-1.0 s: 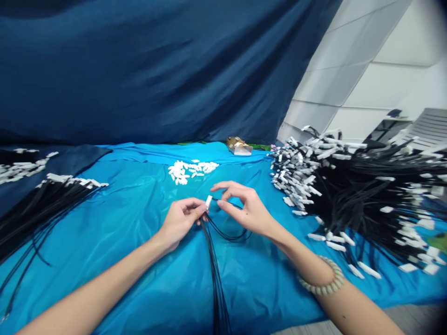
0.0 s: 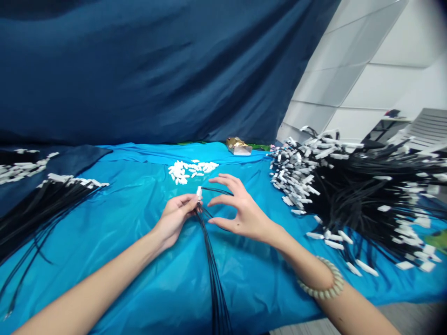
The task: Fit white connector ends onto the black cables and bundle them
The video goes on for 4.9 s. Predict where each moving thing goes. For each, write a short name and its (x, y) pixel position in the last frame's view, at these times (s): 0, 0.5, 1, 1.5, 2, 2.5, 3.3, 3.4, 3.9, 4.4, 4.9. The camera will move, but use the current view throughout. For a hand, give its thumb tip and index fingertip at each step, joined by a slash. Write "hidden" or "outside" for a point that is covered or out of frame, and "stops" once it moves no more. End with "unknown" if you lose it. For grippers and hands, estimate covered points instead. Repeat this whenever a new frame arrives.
left hand: (201, 198)/(203, 200) (201, 199)/(203, 201) (202, 200)/(203, 202) (201, 198)/(202, 201) (202, 200)/(203, 203) (204, 200)/(204, 203) (206, 201)/(207, 203) (207, 202)/(207, 203) (211, 208)/(212, 211) (203, 200)/(205, 201) (202, 198)/(204, 200)
right hand: (211, 220)/(209, 206) (208, 219)/(204, 219) (208, 220)/(206, 222) (243, 178)/(238, 177) (233, 188)/(223, 178) (221, 199)/(216, 196) (220, 197)/(217, 197) (220, 197)/(217, 198) (220, 206)/(222, 211) (217, 213)/(206, 208) (245, 174)/(240, 170)

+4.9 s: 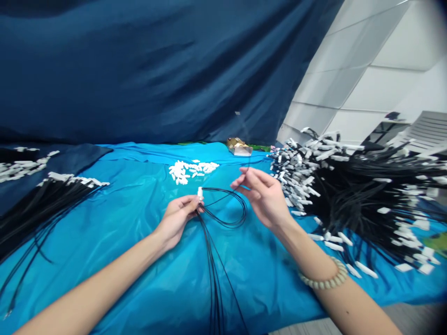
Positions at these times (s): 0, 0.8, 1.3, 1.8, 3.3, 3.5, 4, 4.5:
left hand: (203, 198)/(204, 201) (204, 201)/(205, 202) (204, 200)/(205, 201) (204, 200)/(205, 202) (211, 208)/(211, 209) (211, 208)/(211, 211) (204, 200)/(205, 202) (196, 195)/(197, 195)
right hand: (246, 175)/(241, 171) (225, 196)/(222, 201) (224, 197)/(221, 202) (224, 197)/(221, 203) (220, 206)/(223, 212) (220, 206)/(223, 212) (217, 205)/(212, 196) (211, 221)/(204, 218)

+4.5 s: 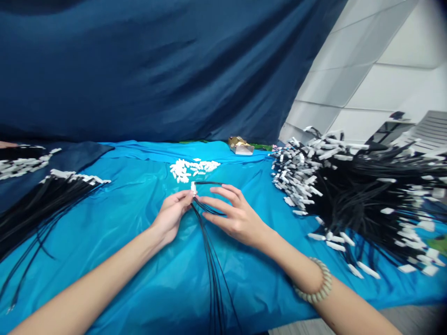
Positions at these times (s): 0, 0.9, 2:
left hand: (197, 195)/(198, 195) (202, 198)/(203, 199) (206, 201)/(206, 204)
right hand: (212, 221)/(205, 218) (215, 211)/(211, 209) (225, 200)/(222, 201)

